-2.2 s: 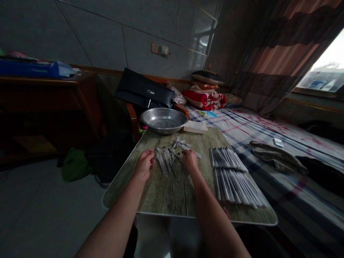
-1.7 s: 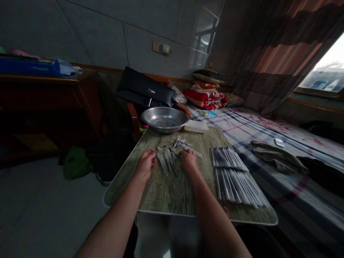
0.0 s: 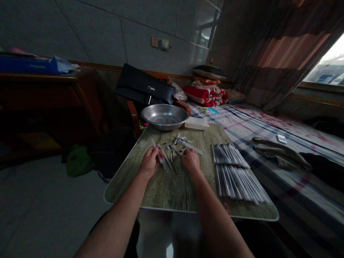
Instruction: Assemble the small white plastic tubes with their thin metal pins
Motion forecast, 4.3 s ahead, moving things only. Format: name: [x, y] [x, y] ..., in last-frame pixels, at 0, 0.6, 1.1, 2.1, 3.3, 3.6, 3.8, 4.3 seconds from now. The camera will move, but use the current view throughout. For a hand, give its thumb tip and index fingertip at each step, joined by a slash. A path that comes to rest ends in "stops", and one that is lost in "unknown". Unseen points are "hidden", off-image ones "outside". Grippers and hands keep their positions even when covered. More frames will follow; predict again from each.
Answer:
translucent white plastic tube: [156, 149] [160, 146] [157, 153] [154, 150] [163, 153] stops
left hand: [159, 147]/[160, 148] [163, 152]/[164, 150] [163, 153]/[164, 151] [153, 150]/[152, 149] [161, 153]/[161, 152] stops
right hand: [183, 155]/[183, 155] [182, 159]/[182, 159] [184, 153]/[182, 152] [187, 155]/[187, 153] [185, 146]/[184, 149] [186, 151]/[182, 147] [183, 152]/[181, 151] [175, 153]/[173, 150]

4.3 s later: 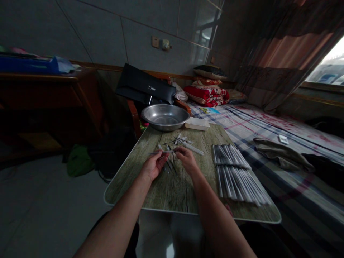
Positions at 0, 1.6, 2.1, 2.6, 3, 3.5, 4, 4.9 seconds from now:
translucent white plastic tube: [164, 153] [162, 152] [161, 153] [161, 153] [149, 149] [144, 151] [149, 151] [160, 152]
left hand: [161, 154]/[162, 152] [163, 154]/[162, 152] [164, 154]/[163, 152] [165, 154]/[163, 153] [150, 149]/[150, 149] [146, 148]/[147, 150] [148, 150]/[149, 151] [166, 153]/[168, 151]
right hand: [176, 154]/[174, 151] [175, 153]/[176, 155] [175, 152]/[177, 158] [175, 152]/[177, 158] [181, 149]/[180, 150] [168, 157]/[167, 150] [172, 156]/[172, 155] [179, 150]/[179, 148]

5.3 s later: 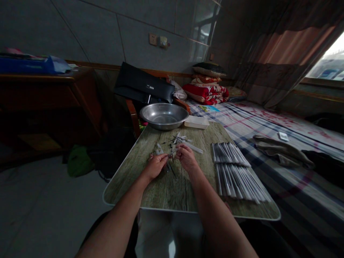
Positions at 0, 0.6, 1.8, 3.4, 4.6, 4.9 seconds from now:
translucent white plastic tube: [163, 156] [165, 158] [168, 158] [239, 178] hidden hidden
translucent white plastic tube: hidden hidden hidden [188, 154] [188, 153] [184, 147]
left hand: [168, 159]/[169, 156] [168, 159]/[169, 163] [169, 159]/[169, 158] [151, 148]/[154, 145] [151, 147]/[153, 145] [166, 150]/[165, 148]
right hand: [178, 149]/[178, 148] [174, 151]/[174, 151] [175, 159]/[172, 161] [241, 177]/[237, 175] [198, 154]/[197, 154] [187, 154]/[185, 155]

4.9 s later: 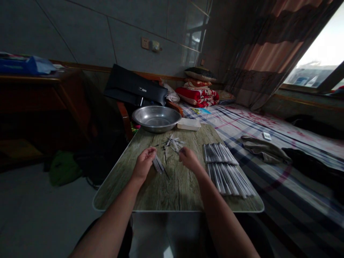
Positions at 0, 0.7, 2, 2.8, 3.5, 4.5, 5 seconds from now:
translucent white plastic tube: [176, 148] [152, 158] [163, 163] [161, 160] [153, 161] [154, 164] [156, 166]
thin dark metal pin: [164, 171] [166, 171] [180, 151] [169, 155] hidden hidden hidden
left hand: [158, 152]/[158, 151] [151, 150]/[151, 153] [168, 163]/[172, 159] [166, 161]/[170, 154] [154, 155]/[154, 142] [159, 157]/[161, 151] [164, 160]/[165, 157]
right hand: [179, 155]/[178, 156] [165, 166]/[161, 166] [179, 153]/[180, 151] [175, 157]/[172, 152] [169, 163]/[169, 162] [177, 151]/[174, 151] [172, 152]/[170, 152]

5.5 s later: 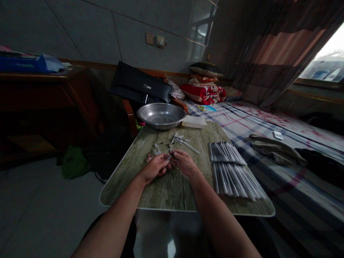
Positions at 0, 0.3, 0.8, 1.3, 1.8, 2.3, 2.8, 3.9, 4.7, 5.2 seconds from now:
translucent white plastic tube: [166, 160] [166, 160] [167, 161] [166, 161] [167, 161] [167, 162] [167, 161] [236, 177] [230, 179] hidden
translucent white plastic tube: hidden hidden hidden hidden hidden hidden hidden [164, 161] [163, 159] [158, 157]
left hand: [171, 161]/[170, 159] [170, 161]/[169, 160] [170, 164]/[171, 163] [170, 164]/[172, 163] [169, 164]/[171, 164] [169, 165]/[171, 165] [169, 164]/[173, 163] [164, 157]/[164, 146] [170, 157]/[170, 152] [156, 149]/[157, 149]
right hand: [174, 154]/[172, 153] [173, 155]/[171, 154] [171, 155]/[175, 162] [171, 156]/[174, 160] [171, 155]/[175, 162] [171, 156]/[175, 163] [172, 157]/[175, 162] [239, 187]/[238, 188] [231, 187]/[232, 189] [175, 167]/[173, 166]

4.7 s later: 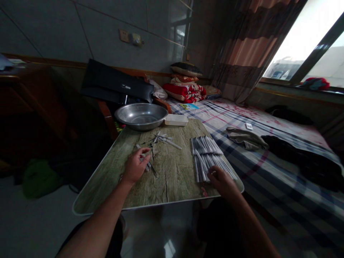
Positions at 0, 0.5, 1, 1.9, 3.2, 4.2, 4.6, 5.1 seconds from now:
translucent white plastic tube: [144, 158] [139, 157] [124, 155] [137, 151] [149, 160] [167, 156] [215, 164] [217, 168]
left hand: [150, 156]/[150, 151] [136, 149]/[137, 149] [124, 148]/[125, 148] [141, 150]/[143, 150] [155, 160]/[157, 162] [151, 154]/[153, 151] [149, 153]/[151, 150] [149, 154]/[150, 151]
right hand: [208, 174]/[208, 176] [157, 164]/[155, 164] [153, 163]/[151, 164] [165, 145]/[161, 144] [155, 152]/[155, 155] [171, 170]/[170, 170] [218, 172]/[219, 173] [226, 176]/[224, 158]

